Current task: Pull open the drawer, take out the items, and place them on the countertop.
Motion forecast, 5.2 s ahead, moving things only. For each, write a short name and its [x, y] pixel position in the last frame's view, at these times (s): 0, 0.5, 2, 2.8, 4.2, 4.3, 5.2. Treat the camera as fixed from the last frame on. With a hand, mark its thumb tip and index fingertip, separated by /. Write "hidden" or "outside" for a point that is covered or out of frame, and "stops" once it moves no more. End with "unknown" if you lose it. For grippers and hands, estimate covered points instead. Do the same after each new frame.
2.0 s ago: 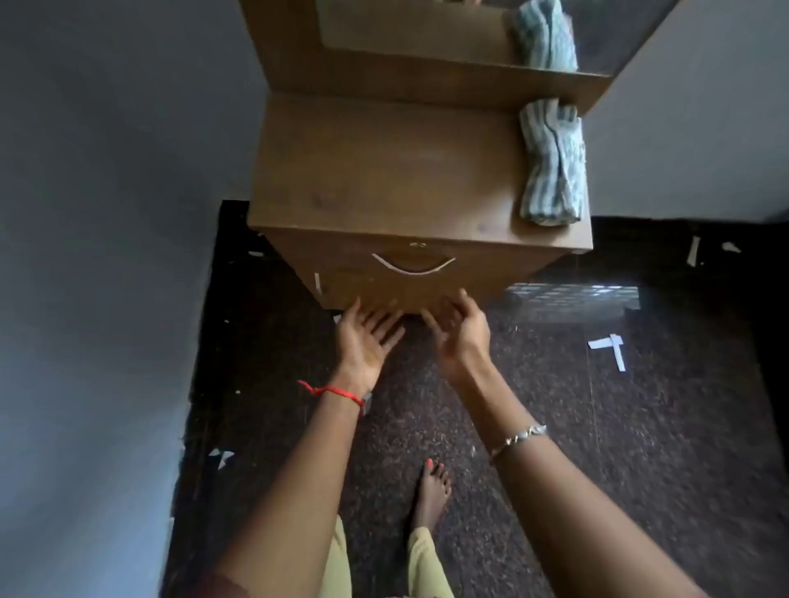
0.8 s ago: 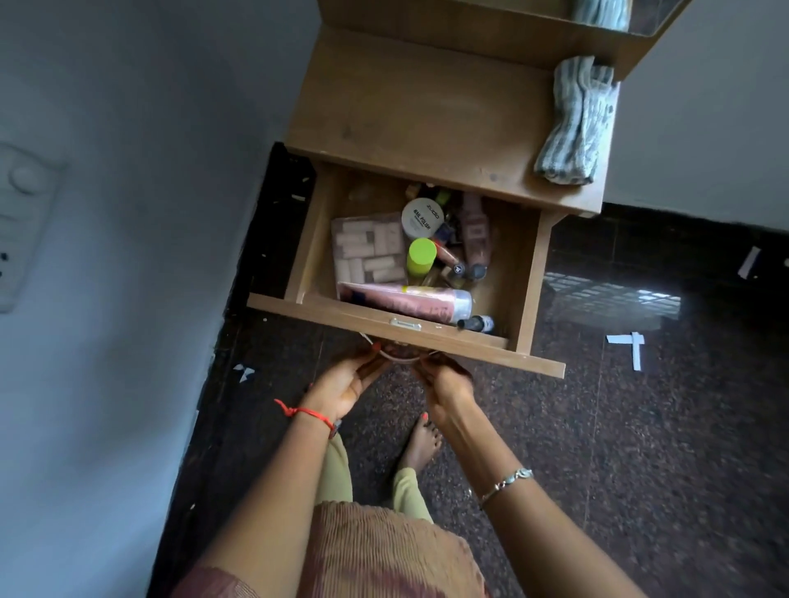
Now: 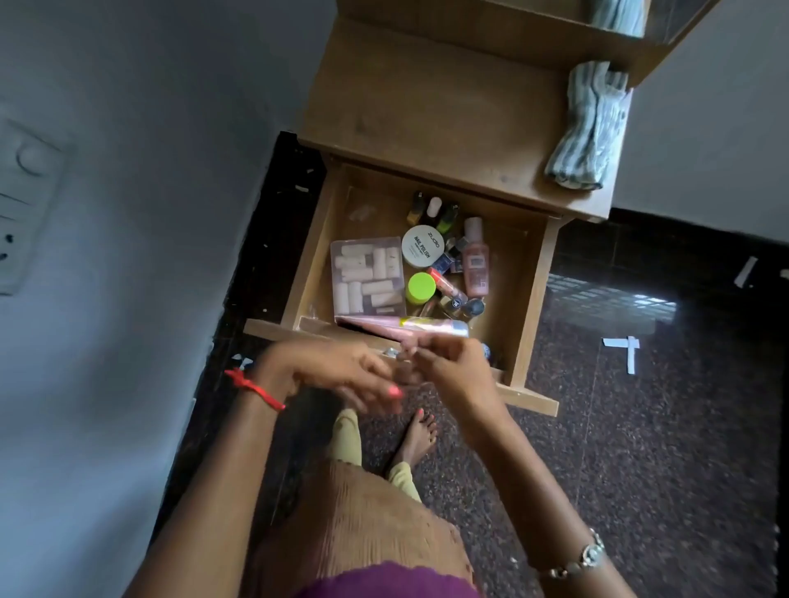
clear plastic box of white rolls: [367, 277] [338, 234] [363, 42] [367, 55] stops
round white jar: [423, 245] [423, 245] [423, 245] [428, 240] [428, 37] stops
lime green bottle: [420, 289] [420, 289] [420, 289] [420, 289] [420, 289] [420, 289] [424, 136]
left hand: [393, 391]/[402, 396] [351, 265]/[347, 268] [345, 49]/[359, 45] [417, 244]/[414, 239] [390, 217]/[393, 205] [386, 237]/[394, 223] [426, 150]/[439, 107]
right hand: [415, 350]/[401, 354] [369, 298]/[380, 289] [403, 68]/[413, 51] [450, 250]/[455, 253] [464, 84]/[464, 92] [453, 149]/[450, 141] [416, 145]/[433, 103]

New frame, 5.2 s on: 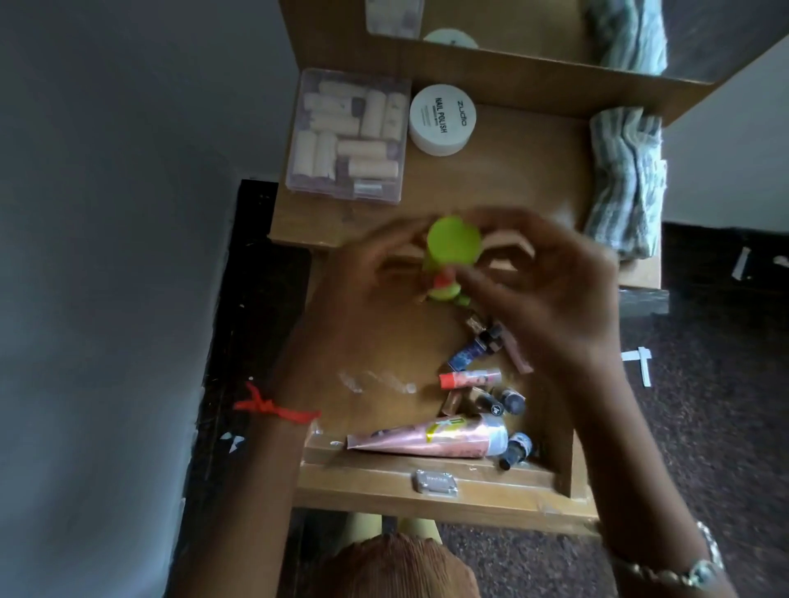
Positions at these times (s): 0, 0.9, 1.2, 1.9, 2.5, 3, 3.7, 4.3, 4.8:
lime green bottle: [450, 253] [449, 143] stops
pink Vaseline tube: [432, 438] [432, 438] [410, 441] [392, 365] [398, 237] [397, 222] [388, 232] [391, 232] [479, 238]
left hand: [460, 277]/[469, 217] [414, 285]/[413, 247] [387, 422]/[399, 407] [364, 383]/[375, 349] [303, 223]/[294, 212] [300, 223]/[296, 197] [284, 242]/[291, 213] [328, 266]/[307, 219] [410, 278]/[401, 236]
right hand: [443, 268]/[462, 216] [437, 323]/[425, 301] [415, 449]/[406, 422] [411, 397]/[411, 357] [458, 260]/[472, 216] [467, 267]/[496, 202] [460, 261]/[454, 265] [462, 262]/[486, 207] [551, 263]/[580, 219]

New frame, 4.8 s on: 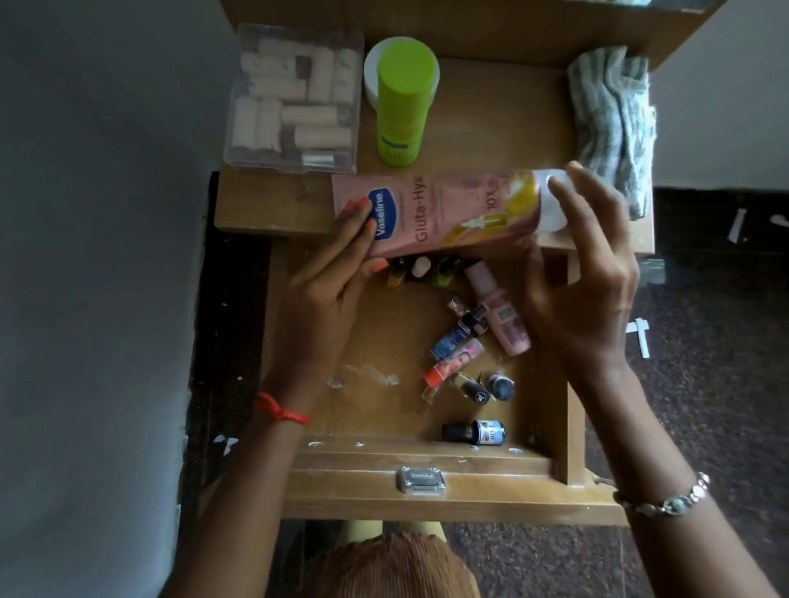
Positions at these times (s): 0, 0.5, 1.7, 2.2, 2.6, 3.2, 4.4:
pink Vaseline tube: [450, 210] [497, 200] [499, 148] [495, 153] stops
small blue spray bottle: [457, 334] [457, 334] [457, 334] [457, 334] [457, 337] [444, 328] [265, 176]
pink lip balm with red base: [454, 363] [454, 363] [454, 363] [454, 363] [461, 362] [450, 363] [332, 173]
left hand: [375, 259]/[362, 213] [412, 237]/[410, 196] [433, 211]/[446, 173] [409, 265]/[425, 248] [457, 370]/[439, 346] [450, 358]/[448, 335] [283, 198]/[271, 164]
right hand: [531, 232]/[561, 178] [561, 232]/[600, 181] [482, 196]/[533, 163] [572, 252]/[558, 229] [480, 351]/[479, 322] [449, 346]/[463, 321] [328, 186]/[331, 152]

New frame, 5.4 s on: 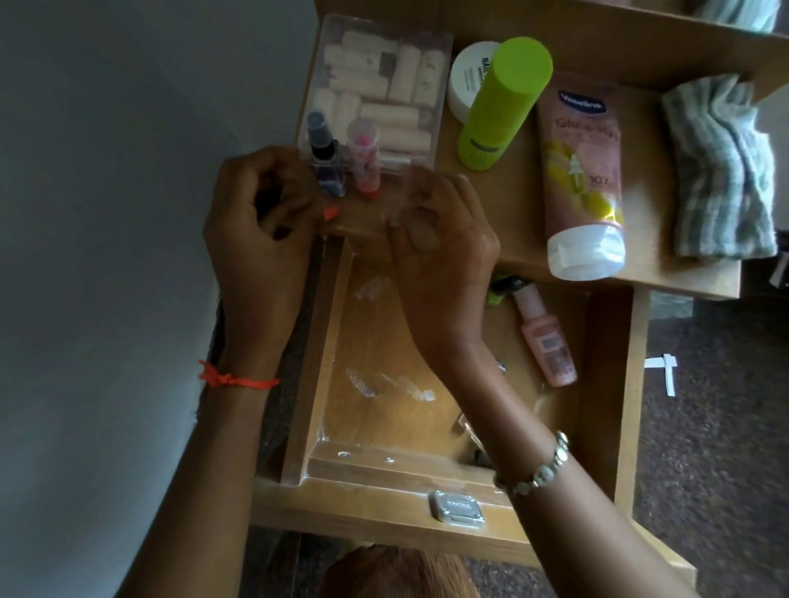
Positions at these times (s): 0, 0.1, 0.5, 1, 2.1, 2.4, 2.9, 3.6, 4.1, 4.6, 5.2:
orange nail polish with black cap: [447, 286] [447, 286] [447, 286] [440, 278] [424, 186] stops
small glass bottle with round black cap: [481, 346] [480, 347] [474, 350] [487, 341] [476, 190] [470, 193] stops
green nail polish with black cap: [501, 290] [501, 290] [501, 290] [501, 290] [501, 290] [502, 289] [504, 289] [511, 294] [523, 178] [529, 159] [529, 159]
dark nail polish with pale pink cap: [471, 284] [471, 284] [471, 284] [471, 284] hidden hidden [471, 284] [448, 294] [450, 284] [471, 286] [508, 223]
left hand: [322, 199]/[297, 163] [322, 230]/[310, 208] [439, 303]/[434, 274] [450, 291]/[443, 274] [448, 207]/[416, 189] [453, 209]/[396, 191] [450, 302]/[461, 271] [462, 315]/[450, 292] [465, 302]/[445, 285] [475, 298]/[473, 264] [465, 311]/[464, 274]
right hand: [399, 214]/[407, 179] [438, 247]/[443, 226] [485, 361]/[483, 354] [480, 351]/[479, 333] [461, 209]/[472, 191] [478, 230]/[489, 200] [496, 304]/[499, 314] [485, 312]/[515, 287] [515, 195]/[526, 167] [490, 309]/[485, 260] [516, 227]/[514, 223]

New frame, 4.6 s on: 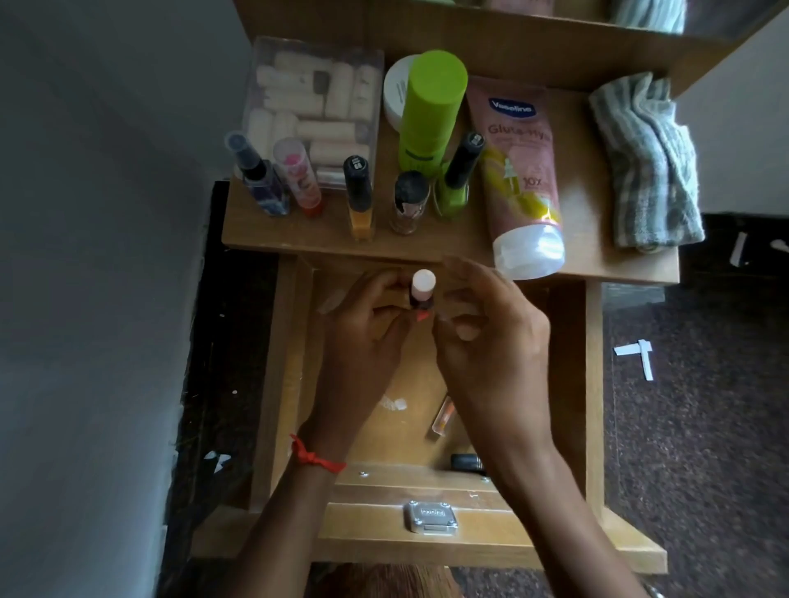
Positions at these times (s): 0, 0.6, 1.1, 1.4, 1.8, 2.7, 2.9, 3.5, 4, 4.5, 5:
pink Vaseline tube: [519, 176] [519, 176] [519, 176] [519, 176] [519, 176] [519, 176] [519, 176] [519, 176] [519, 176] [515, 295] [529, 248]
dark nail polish with pale pink cap: [422, 292] [450, 229] [454, 221] stops
pink spray bottle: [534, 370] [534, 370] [534, 370] [507, 328] [557, 346] [625, 52] [623, 51] [624, 50] [626, 67] stops
left hand: [425, 305]/[421, 271] [421, 317]/[416, 282] [436, 343]/[441, 324] [469, 353]/[471, 334] [454, 345]/[466, 327] [455, 327]/[472, 315] [455, 328]/[468, 317] [453, 327]/[467, 315] [435, 347]/[456, 332] [476, 396]/[481, 339] [517, 363]/[519, 320]
right hand: [441, 314]/[430, 266] [455, 232]/[454, 228] [495, 336]/[488, 342] [509, 345]/[526, 330] [531, 369]/[543, 342] [614, 54]/[605, 41] [612, 58]/[606, 50] [604, 67]/[607, 41] [676, 96]/[676, 82] [510, 320]/[574, 266] [515, 301]/[561, 270]

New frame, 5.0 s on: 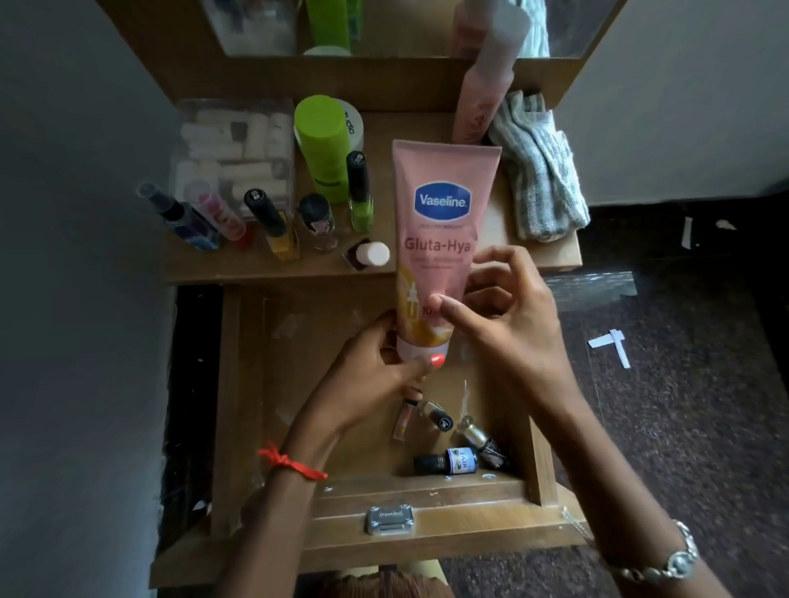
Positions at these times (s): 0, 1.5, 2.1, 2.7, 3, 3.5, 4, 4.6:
pink Vaseline tube: [435, 250] [415, 185] stops
dark nail polish with pale pink cap: [367, 255] [364, 270] [359, 231] stops
peach lip gloss with square black cap: [407, 415] [407, 415] [407, 415] [407, 415] [407, 415] [411, 401] [425, 340] [435, 317]
clear nail polish with black cap: [436, 415] [436, 415] [436, 415] [436, 415] [436, 415] [442, 410] [511, 232] [482, 146]
left hand: [445, 356]/[439, 316] [369, 253]/[393, 305] [322, 234]/[377, 312] [356, 290]/[381, 332] [402, 421]/[401, 388] [409, 398]/[409, 390] [438, 351]/[434, 336] [445, 332]/[446, 305]
right hand: [426, 298]/[464, 265] [379, 289]/[371, 252] [378, 248]/[364, 230] [375, 254]/[384, 226] [449, 371]/[415, 355] [433, 428]/[416, 411] [498, 239]/[496, 227] [504, 136]/[487, 118]

